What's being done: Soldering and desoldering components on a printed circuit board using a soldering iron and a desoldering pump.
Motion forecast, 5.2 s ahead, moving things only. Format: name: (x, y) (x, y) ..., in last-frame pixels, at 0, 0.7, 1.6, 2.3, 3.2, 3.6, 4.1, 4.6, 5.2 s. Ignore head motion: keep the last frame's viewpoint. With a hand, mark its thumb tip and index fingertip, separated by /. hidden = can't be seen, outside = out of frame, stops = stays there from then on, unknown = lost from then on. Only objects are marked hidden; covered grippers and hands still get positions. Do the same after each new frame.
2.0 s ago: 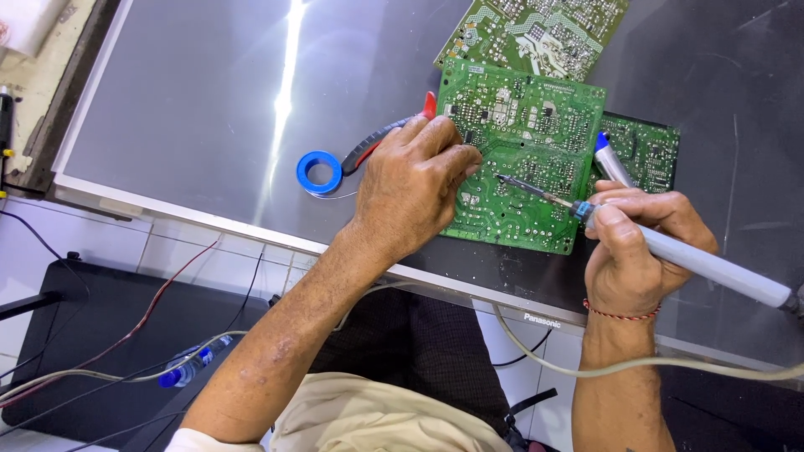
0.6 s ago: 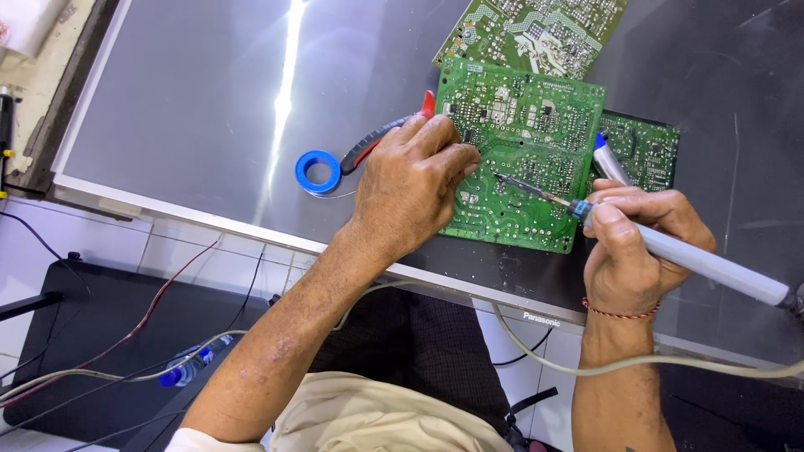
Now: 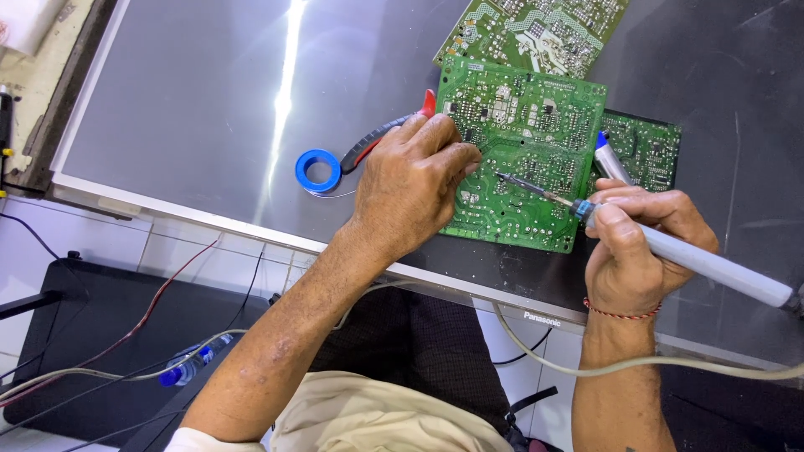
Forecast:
left hand: (467, 154)/(469, 160) (485, 148)/(477, 145) (476, 152)/(471, 152) (477, 153)/(472, 149) (477, 151)/(472, 153) (477, 151)/(472, 153) (467, 149)/(469, 152) (475, 151)/(469, 151) (476, 150)/(472, 151)

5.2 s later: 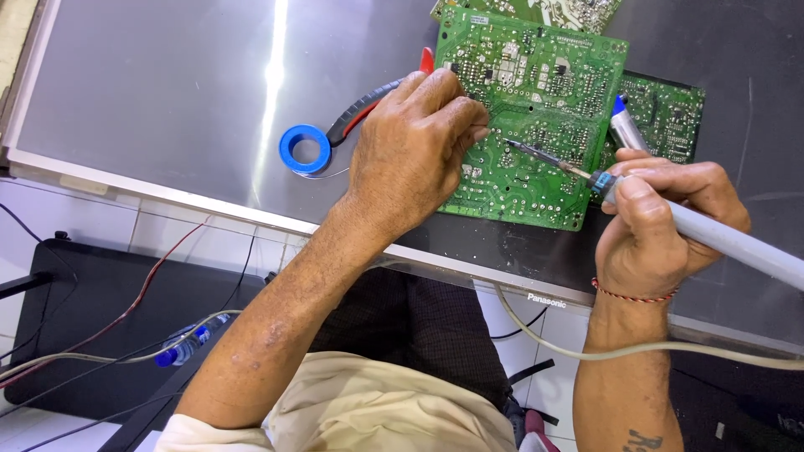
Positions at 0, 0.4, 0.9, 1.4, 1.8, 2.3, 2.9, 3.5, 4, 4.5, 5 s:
right hand: (632, 183)/(638, 181) (630, 180)/(639, 181) (630, 183)/(636, 181) (629, 182)/(637, 180) (629, 180)/(637, 178) (630, 182)/(640, 179) (628, 181)/(635, 182) (629, 181)/(638, 181) (633, 178)/(640, 179) (635, 182)/(642, 183) (651, 184)/(657, 188)

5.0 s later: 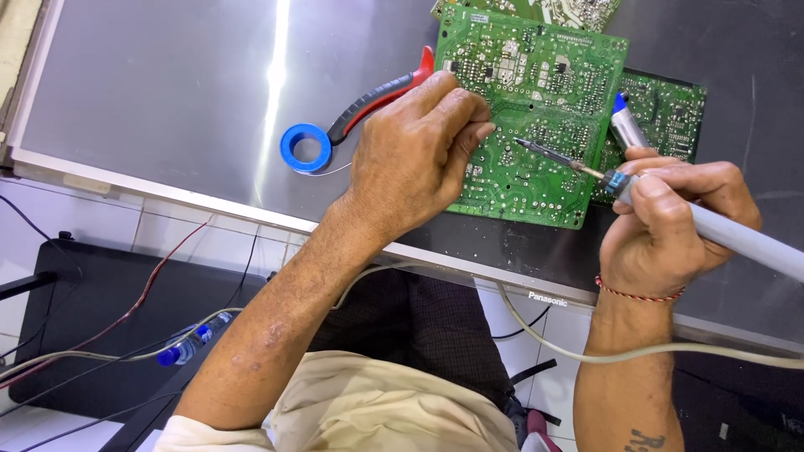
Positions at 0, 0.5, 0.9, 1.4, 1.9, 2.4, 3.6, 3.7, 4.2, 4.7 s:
soldering iron with grey-blue handle: (702, 221) (702, 223) (697, 225) (689, 226) (684, 224) (686, 225) (690, 226) (696, 223) (715, 207) (698, 203)
left hand: (490, 119)/(479, 120) (458, 100)/(471, 85) (484, 119)/(484, 115) (487, 124)/(484, 122) (489, 122)/(483, 122) (487, 123)/(483, 122) (489, 127)/(483, 127) (487, 126)/(481, 128) (489, 129)/(482, 128) (482, 123)/(479, 127)
right hand: (651, 182)/(658, 186) (647, 182)/(653, 183) (645, 183)/(653, 183) (638, 185)/(649, 188) (636, 183)/(645, 186) (635, 185)/(647, 187) (636, 186)/(649, 188) (642, 187)/(651, 188) (658, 172)/(677, 174) (644, 170)/(656, 175)

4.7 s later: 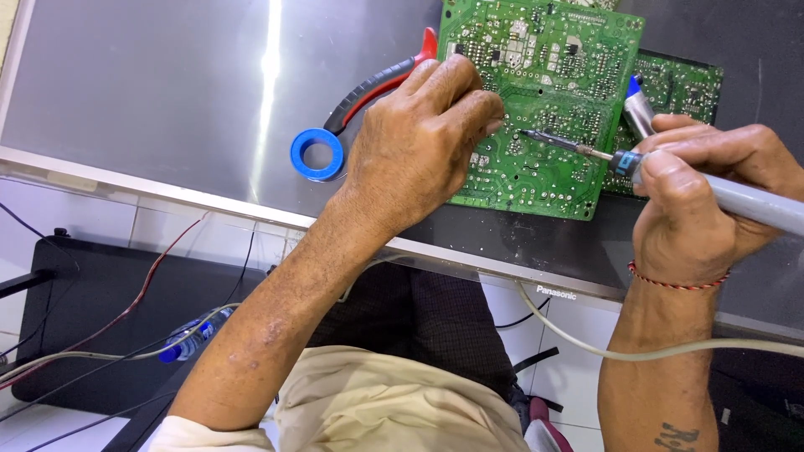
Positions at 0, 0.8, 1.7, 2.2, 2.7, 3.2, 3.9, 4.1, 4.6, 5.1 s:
soldering iron with grey-blue handle: (721, 192) (722, 185) (727, 186) (725, 185) (727, 197) (728, 210) (716, 209) (713, 209) (721, 200) (720, 202)
left hand: (490, 110)/(487, 114) (491, 108)/(484, 110) (489, 107)/(484, 112) (492, 108)/(484, 111) (488, 108)/(486, 111) (496, 117)/(485, 115) stops
right hand: (663, 157)/(675, 163) (662, 153)/(677, 158) (665, 152)/(677, 155) (662, 152)/(677, 157) (665, 161)/(686, 166) (669, 172)/(687, 180) (661, 170)/(677, 175) (659, 172)/(672, 178) (664, 157)/(676, 170) (663, 159)/(677, 171)

